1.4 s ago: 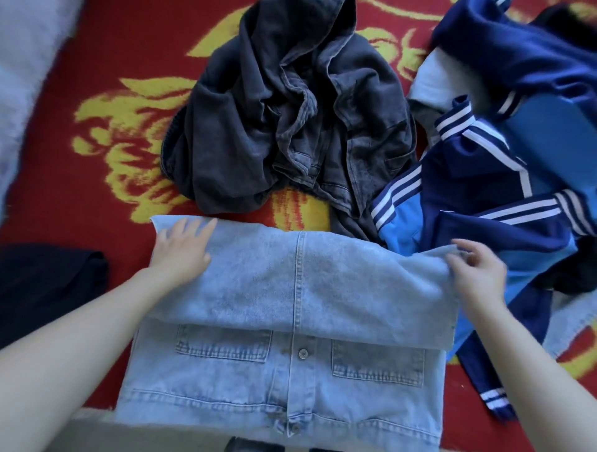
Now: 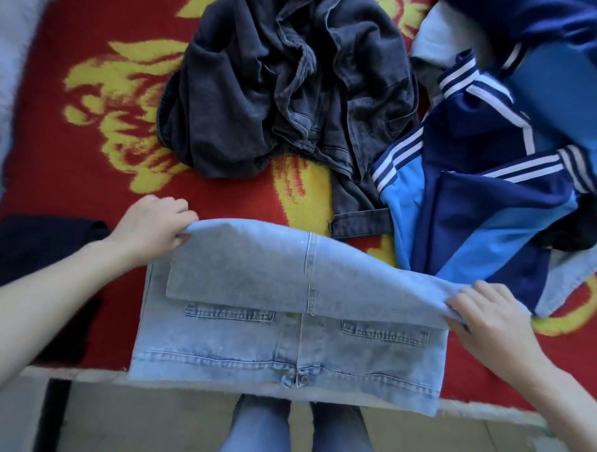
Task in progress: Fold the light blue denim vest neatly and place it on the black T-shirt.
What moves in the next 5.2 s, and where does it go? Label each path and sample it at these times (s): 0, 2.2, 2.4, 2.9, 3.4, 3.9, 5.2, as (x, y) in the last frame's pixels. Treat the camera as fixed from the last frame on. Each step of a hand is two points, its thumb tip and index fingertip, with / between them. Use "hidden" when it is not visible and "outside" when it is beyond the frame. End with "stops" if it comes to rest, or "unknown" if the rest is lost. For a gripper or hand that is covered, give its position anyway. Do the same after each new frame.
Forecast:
light blue denim vest: (298, 309) (186, 301) (194, 306) (193, 306) (215, 299) (245, 290) (44, 129)
left hand: (187, 227)/(185, 224) (24, 337)/(95, 314) (98, 306)/(76, 301) (180, 358)/(166, 317) (155, 392)/(166, 317) (207, 374)/(199, 311) (63, 248)/(57, 219)
right hand: (447, 298)/(453, 304) (204, 394)/(205, 352) (254, 411)/(218, 367) (264, 410)/(222, 356) (279, 337)/(238, 327) (303, 312)/(270, 300) (58, 206)/(32, 182)

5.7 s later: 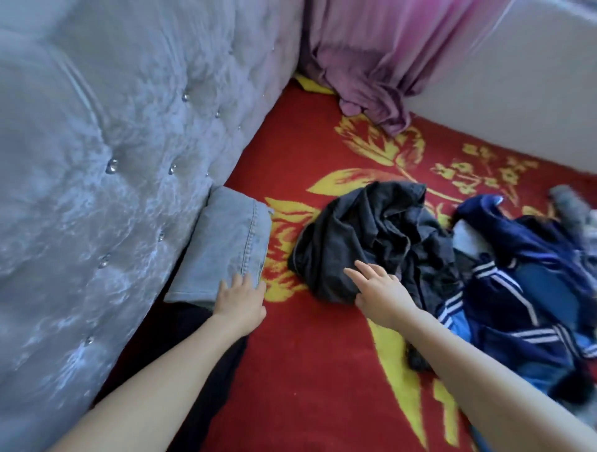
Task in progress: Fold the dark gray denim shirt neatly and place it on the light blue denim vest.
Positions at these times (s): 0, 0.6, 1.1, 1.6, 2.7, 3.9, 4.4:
dark gray denim shirt: (378, 240) (378, 240) (378, 240) (378, 240) (424, 278) hidden outside
left hand: (263, 301)/(261, 281) (445, 291)/(430, 260) (457, 266)/(433, 242) (405, 271)/(386, 243) (404, 375)/(388, 356) unknown
right hand: (356, 291)/(342, 260) (554, 333)/(538, 290) (542, 299)/(530, 260) (417, 327)/(425, 296) (454, 354)/(458, 323) unknown

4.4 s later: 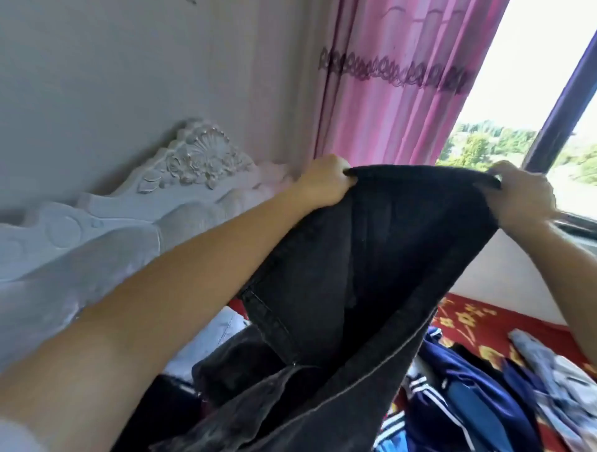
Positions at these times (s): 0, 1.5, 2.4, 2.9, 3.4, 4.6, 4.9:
dark gray denim shirt: (350, 312) outside outside outside outside outside outside
left hand: (354, 175)/(349, 188) (226, 444)/(235, 444) (249, 446)/(253, 451) outside outside outside outside
right hand: (479, 175)/(490, 178) outside/(288, 441) outside outside (319, 412)/(326, 386) outside outside

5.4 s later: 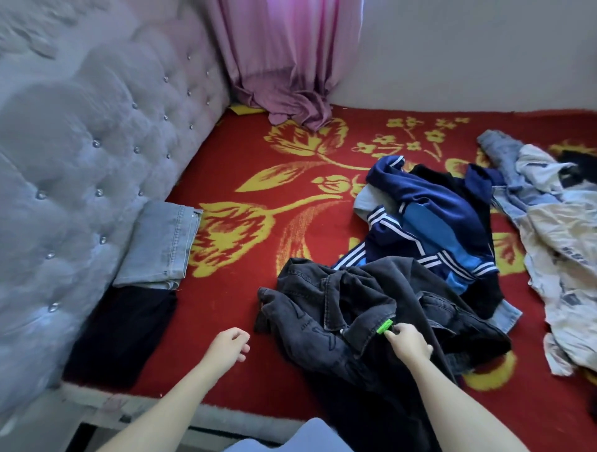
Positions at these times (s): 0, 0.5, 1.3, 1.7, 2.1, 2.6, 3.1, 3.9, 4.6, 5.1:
dark gray denim shirt: (373, 340) (347, 345) (347, 295) (387, 270) (332, 224) (224, 209) (266, 302) (266, 215) (265, 238) (261, 242)
left hand: (245, 335)/(251, 341) (257, 273)/(262, 277) (329, 188)/(334, 165) (360, 189)/(379, 168) (170, 20)/(151, 2) outside (173, 220)/(165, 211) (231, 123)/(206, 93) (225, 338)/(208, 326) (245, 332)/(245, 329)
right hand: (387, 331)/(393, 330) (389, 259)/(385, 257) unknown

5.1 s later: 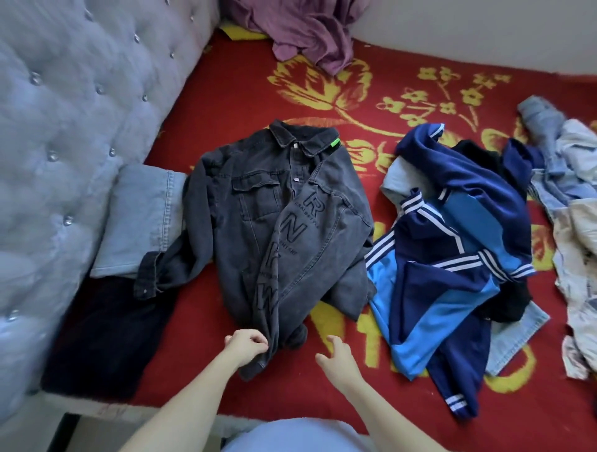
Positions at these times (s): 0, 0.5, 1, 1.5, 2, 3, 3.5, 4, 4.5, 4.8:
dark gray denim shirt: (280, 233) (284, 235) (290, 229) (294, 222) (294, 222) (299, 261) (291, 279) (290, 277) (288, 286) (291, 283)
left hand: (267, 346)/(269, 347) (267, 356)/(262, 355) (281, 317)/(289, 320) (251, 351)/(246, 349) (266, 323)/(263, 326) (173, 323)/(172, 323) outside/(192, 425) (221, 435)/(224, 373) (163, 421)/(196, 401) outside/(151, 433)
right hand: (317, 352)/(327, 333) (294, 387)/(318, 330) (545, 223)/(551, 220) (368, 319)/(373, 320) (343, 313)/(353, 307) (438, 301)/(433, 307) (372, 432)/(378, 419) outside/(368, 404) (415, 430)/(409, 414) outside/(417, 427)

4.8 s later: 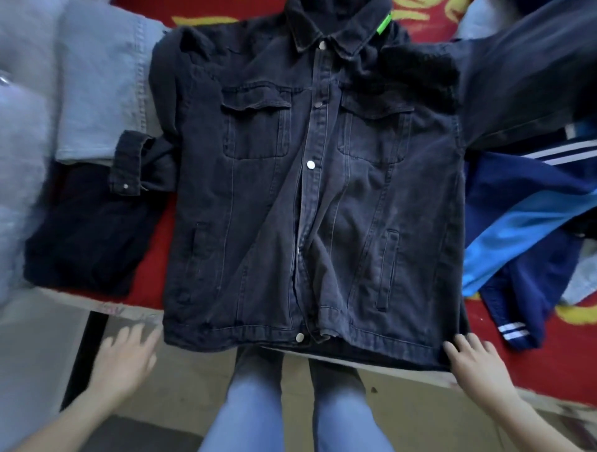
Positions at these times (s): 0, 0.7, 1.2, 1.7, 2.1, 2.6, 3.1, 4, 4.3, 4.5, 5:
dark gray denim shirt: (310, 186) (304, 187) (305, 185) (309, 190) (309, 191) (309, 190) (309, 195) (310, 196) (310, 196) (310, 196) (328, 185)
left hand: (150, 356)/(149, 332) (173, 320)/(188, 309) (196, 344)/(206, 318) (239, 394)/(249, 372) (254, 304)/(260, 319) (276, 307)/(264, 315) (281, 340)/(281, 347) (244, 223)/(233, 198) (293, 135)/(285, 99) (324, 111)/(312, 76) (365, 129)/(348, 102)
right hand: (460, 385)/(456, 352) (336, 324)/(331, 323) (346, 322)/(338, 311) (331, 337)/(323, 326) (293, 368)/(279, 350) (390, 357)/(382, 328) (471, 382)/(473, 331) (467, 211)/(473, 203) (593, 92)/outside outside outside

